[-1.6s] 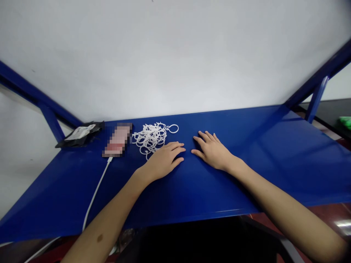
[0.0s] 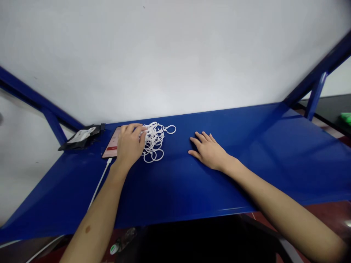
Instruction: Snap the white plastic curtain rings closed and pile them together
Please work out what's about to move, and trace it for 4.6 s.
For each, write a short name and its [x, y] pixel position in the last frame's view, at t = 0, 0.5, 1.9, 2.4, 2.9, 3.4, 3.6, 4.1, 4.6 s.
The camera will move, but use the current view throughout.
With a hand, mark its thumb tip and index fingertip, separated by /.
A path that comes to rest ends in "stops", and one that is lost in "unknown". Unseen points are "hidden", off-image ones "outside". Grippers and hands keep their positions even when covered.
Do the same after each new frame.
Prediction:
white plastic curtain ring: hidden hidden [179, 149] [183, 157] [185, 162] [200, 141] [204, 140] stops
white plastic curtain ring: hidden hidden [168, 146] [168, 146] [168, 146] [168, 146] [168, 147] [180, 143] [177, 148]
left hand: [145, 132]/[147, 130] [164, 140]/[167, 138] [176, 149]/[176, 146] [180, 152]/[176, 153] [179, 152]/[176, 155] [173, 152]/[167, 146] [171, 150]/[169, 151] [177, 150]/[177, 150] [177, 146]/[176, 143]
right hand: [189, 151]/[191, 138] [189, 152]/[191, 138] [184, 148]/[181, 148] [184, 150]/[182, 152] [184, 156]/[183, 161] [199, 137]/[197, 138] [203, 134]/[202, 135] [182, 148]/[183, 150] [181, 155]/[181, 154]

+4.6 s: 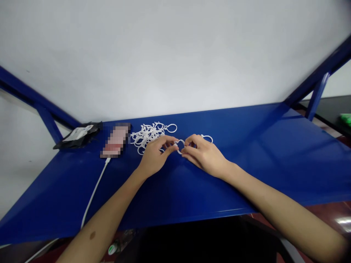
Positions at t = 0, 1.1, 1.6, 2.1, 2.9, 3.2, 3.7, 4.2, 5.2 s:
white plastic curtain ring: [180, 147] [185, 160] [203, 140] hidden hidden hidden hidden hidden hidden
white plastic curtain ring: [172, 128] [172, 128] [172, 128] [190, 152] [186, 150] [183, 151] [185, 158] [204, 141] hidden
left hand: [179, 145]/[178, 142] [180, 151]/[178, 152] [174, 132]/[173, 133] [178, 147]/[179, 148] [183, 149]/[182, 148] [182, 149]/[178, 143] [184, 152]/[181, 152] [149, 138]/[152, 136] [182, 153]/[181, 154]
right hand: [183, 154]/[183, 154] [185, 156]/[182, 158] [203, 133]/[201, 133] [189, 145]/[190, 140] [187, 149]/[187, 146] [189, 147]/[187, 146] [188, 155]/[187, 159] [205, 132]/[204, 131] [184, 147]/[184, 147]

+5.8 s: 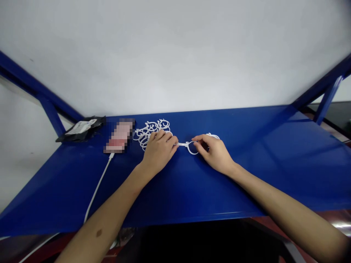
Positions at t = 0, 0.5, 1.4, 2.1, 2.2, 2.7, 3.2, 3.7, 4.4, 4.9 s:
white plastic curtain ring: [192, 148] [193, 146] [191, 159] [203, 143] [207, 141] hidden hidden hidden hidden hidden
white plastic curtain ring: [179, 145] [176, 146] hidden [176, 147] [176, 147] [186, 143] [190, 153] [191, 160] [199, 146] [205, 143]
left hand: [178, 144]/[176, 144] [177, 146]/[182, 135] [188, 149]/[183, 149] [183, 154]/[176, 145] [179, 153]/[175, 150] [187, 150]/[185, 152] [188, 148]/[183, 142] [192, 155]/[185, 153] [176, 138]/[173, 139] [162, 134]/[165, 128]
right hand: [194, 143]/[191, 141] [197, 140]/[194, 139] [191, 152]/[188, 154] [202, 137]/[198, 136] [206, 135]/[204, 131] [190, 145]/[190, 143] [193, 146]/[190, 145] [191, 153]/[188, 156] [199, 139]/[197, 140] [204, 135]/[203, 136]

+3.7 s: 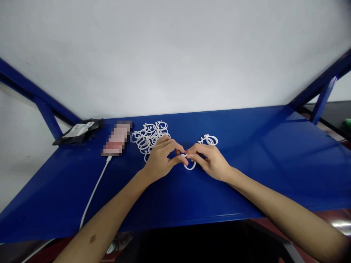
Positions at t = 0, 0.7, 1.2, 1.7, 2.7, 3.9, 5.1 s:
white plastic curtain ring: [189, 162] [197, 148] [204, 144] [197, 146] stops
white plastic curtain ring: hidden hidden hidden hidden [180, 146] [186, 144] [188, 164]
left hand: [191, 157]/[183, 155] [175, 140]/[171, 140] [160, 136]/[163, 130] [162, 137]/[162, 136] [178, 142]/[179, 140] [181, 150]/[180, 155] [187, 152]/[177, 154]
right hand: [189, 155]/[187, 158] [197, 141]/[196, 142] [203, 137]/[201, 137] [197, 142]/[198, 140] [185, 152]/[184, 139] [195, 138]/[198, 143] [189, 159]/[189, 163]

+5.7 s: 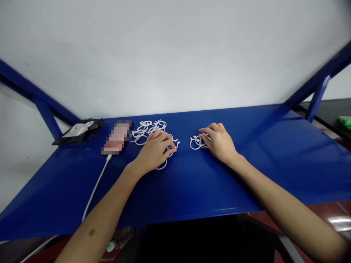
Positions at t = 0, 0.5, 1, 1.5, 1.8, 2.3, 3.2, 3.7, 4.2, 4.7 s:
white plastic curtain ring: hidden [176, 142] [181, 139] [181, 143] [182, 144] [183, 146] [188, 155] [187, 159] [198, 143] hidden
left hand: [175, 148]/[173, 149] [173, 143]/[172, 146] [175, 138]/[173, 143] [186, 156]/[182, 139] [184, 152]/[183, 143] [185, 152]/[183, 142] [185, 149]/[183, 146] [184, 146]/[181, 149] [174, 148]/[175, 147] [167, 142]/[168, 143]
right hand: [201, 134]/[199, 131] [192, 142]/[190, 137] [186, 148]/[184, 140] [187, 147]/[185, 146] [189, 145]/[186, 145] [191, 145]/[185, 143] [188, 148]/[189, 150] [189, 155]/[186, 156] [198, 137]/[196, 136] [194, 141]/[192, 136]

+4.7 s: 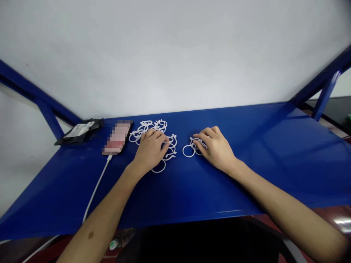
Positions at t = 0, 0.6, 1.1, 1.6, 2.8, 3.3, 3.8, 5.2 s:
white plastic curtain ring: hidden hidden hidden [162, 138] [164, 143] [185, 142] [188, 147] [200, 146]
left hand: [168, 142]/[168, 143] [170, 142]/[168, 141] [163, 135]/[163, 139] [157, 127]/[158, 131] [165, 131]/[169, 133] [175, 137]/[180, 136] [184, 147]/[185, 144] [171, 143]/[168, 144]
right hand: [194, 141]/[193, 136] [192, 145]/[189, 140] [190, 146]/[188, 141] [190, 147]/[188, 143] [188, 150]/[182, 139] [188, 151]/[186, 150] [191, 146]/[188, 137] [197, 137]/[193, 133]

